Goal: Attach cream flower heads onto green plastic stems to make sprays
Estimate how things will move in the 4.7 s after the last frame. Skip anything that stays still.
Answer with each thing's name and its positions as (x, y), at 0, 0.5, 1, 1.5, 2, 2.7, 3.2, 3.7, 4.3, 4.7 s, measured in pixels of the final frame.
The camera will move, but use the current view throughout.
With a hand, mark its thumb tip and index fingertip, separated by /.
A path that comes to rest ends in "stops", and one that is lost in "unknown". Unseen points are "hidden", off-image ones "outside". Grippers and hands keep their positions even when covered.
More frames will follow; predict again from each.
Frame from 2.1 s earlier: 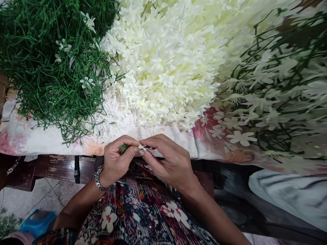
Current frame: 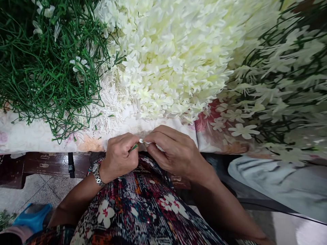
green plastic stem: (134, 146) (129, 143) (130, 146) (135, 146) (138, 146) (132, 154) (128, 147) (124, 141) (130, 142) (147, 155)
cream flower head: (142, 142) (143, 141) (145, 143) (143, 142) (143, 142) (143, 141) (141, 139) (140, 136) (145, 139) (144, 150)
left hand: (134, 145)/(141, 148) (134, 143)/(141, 145) (136, 144)/(143, 146) (133, 145)/(142, 147) (134, 144)/(141, 148) (132, 145)/(141, 142) (129, 145)/(141, 140) (133, 139)/(138, 140) (142, 145)/(142, 147) (145, 155)/(156, 128)
right hand: (152, 144)/(147, 147) (149, 146)/(142, 140) (153, 147)/(148, 146) (149, 145)/(144, 145) (148, 144)/(144, 146) (151, 146)/(148, 145) (148, 140)/(144, 142) (151, 141)/(147, 139) (165, 146)/(162, 138) (159, 157)/(152, 153)

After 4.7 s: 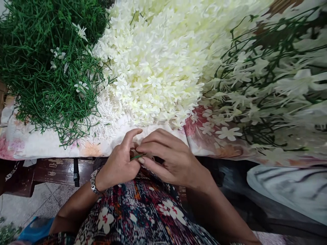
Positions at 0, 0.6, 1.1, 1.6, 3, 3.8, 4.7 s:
green plastic stem: (137, 157) (126, 143) (118, 152) (125, 150) (108, 156) (105, 154) (104, 152)
cream flower head: (135, 152) (133, 166) (128, 162) (134, 164) (113, 174) stops
cream flower head: hidden hidden hidden (125, 138) hidden (109, 149) (113, 145)
left hand: (138, 158)/(144, 134) (128, 143)/(134, 143) (125, 142)/(126, 132) (127, 143)/(130, 132) (107, 152)/(111, 152) (105, 150)/(108, 149) (109, 147)/(110, 146)
right hand: (145, 157)/(139, 154) (153, 131)/(147, 124) (147, 134)/(146, 135) (145, 138)/(141, 137) (116, 139)/(120, 143) (118, 137)/(121, 142) (130, 141)/(128, 142)

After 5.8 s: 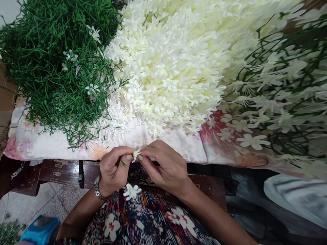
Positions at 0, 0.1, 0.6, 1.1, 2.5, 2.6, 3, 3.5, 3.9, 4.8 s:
green plastic stem: (124, 163) (125, 161) (128, 159) (133, 151) (144, 154) (144, 153) (143, 151) (141, 152) (141, 152) (133, 155)
cream flower head: (132, 192) (131, 189) (130, 189) (141, 177) (141, 193) (141, 191) (136, 190) (135, 190) (136, 189) (139, 184)
cream flower head: (136, 155) (137, 154) (140, 153) (157, 156) (150, 156) (150, 154) (148, 153) (147, 153) (146, 153) (141, 147)
left hand: (128, 157)/(134, 152) (130, 156)/(135, 153) (136, 154)/(140, 154) (138, 151)/(141, 152) (142, 154)/(148, 154) (142, 153)/(147, 154) (141, 151)/(145, 153) (141, 150)/(144, 152) (141, 150)/(145, 152) (137, 146)/(140, 147)
right hand: (142, 157)/(140, 157) (142, 157)/(139, 156) (144, 155)/(142, 151) (159, 156)/(157, 154) (154, 155)/(152, 155) (153, 154)/(151, 154) (149, 153)/(149, 152) (149, 153)/(146, 152) (148, 154)/(146, 152) (149, 149)/(144, 148)

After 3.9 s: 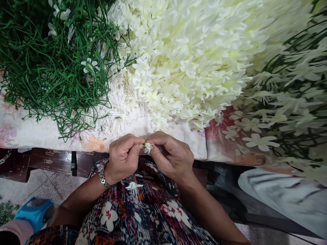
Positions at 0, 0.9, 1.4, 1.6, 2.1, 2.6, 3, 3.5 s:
green plastic stem: (142, 146) (132, 149) (132, 148) (133, 149) (136, 148) (139, 148) (138, 146) (136, 144)
cream flower head: (134, 186) (136, 181) (136, 182) (136, 182) (139, 183) (145, 176) (136, 183) (144, 167)
cream flower head: (147, 148) (143, 141) (142, 140) (142, 141) (143, 142) (147, 148) (143, 146) (143, 145)
left hand: (142, 144)/(146, 146) (137, 140)/(141, 141) (136, 140)/(139, 141) (137, 141)/(140, 141) (138, 142)/(143, 145) (140, 146)/(143, 151) (139, 144)/(140, 152) (132, 146)/(140, 145)
right hand: (148, 148)/(147, 147) (151, 144)/(146, 143) (149, 144)/(147, 142) (149, 144)/(145, 144) (149, 145)/(144, 144) (152, 149)/(147, 148) (149, 147)/(144, 146) (154, 156)/(152, 149)

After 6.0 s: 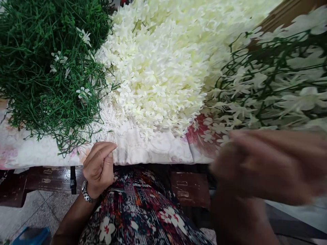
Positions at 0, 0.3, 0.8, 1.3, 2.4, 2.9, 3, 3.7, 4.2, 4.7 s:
cream flower head: hidden hidden hidden hidden hidden (132, 155) (132, 157) (130, 159) (133, 158) (156, 155)
left hand: (110, 155)/(116, 147) (103, 154)/(110, 147) (97, 142)/(103, 130) (114, 150)/(120, 141) (134, 139)/(136, 138) (128, 154)/(129, 151) (129, 154)/(130, 152) (130, 159)/(131, 155) (131, 158)/(137, 156) (130, 156)/(135, 148)
right hand: (222, 141)/(226, 133) (139, 145)/(132, 141) (111, 133)/(111, 134) (140, 145)/(135, 142) (151, 147)/(150, 146) (143, 160)/(140, 160) (141, 159)/(138, 160) (139, 162)/(138, 164) (139, 158)/(138, 163) (161, 157)/(161, 159)

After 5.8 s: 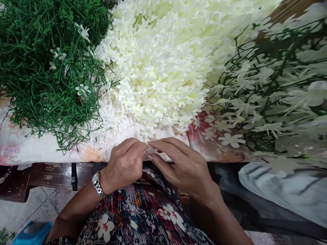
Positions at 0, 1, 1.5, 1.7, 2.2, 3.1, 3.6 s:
cream flower head: hidden hidden (144, 143) (144, 145) (143, 152) (145, 152) (140, 150)
left hand: (141, 150)/(147, 150) (142, 132)/(145, 126) (138, 143)/(142, 147) (138, 149)/(141, 152) (135, 155)/(143, 153) (95, 136)/(98, 129) (82, 127)/(82, 126)
right hand: (155, 155)/(151, 145) (169, 152)/(168, 152) (157, 149)/(155, 148) (153, 149)/(150, 150) (148, 156)/(146, 155) (148, 153)/(145, 152) (145, 152)/(144, 152)

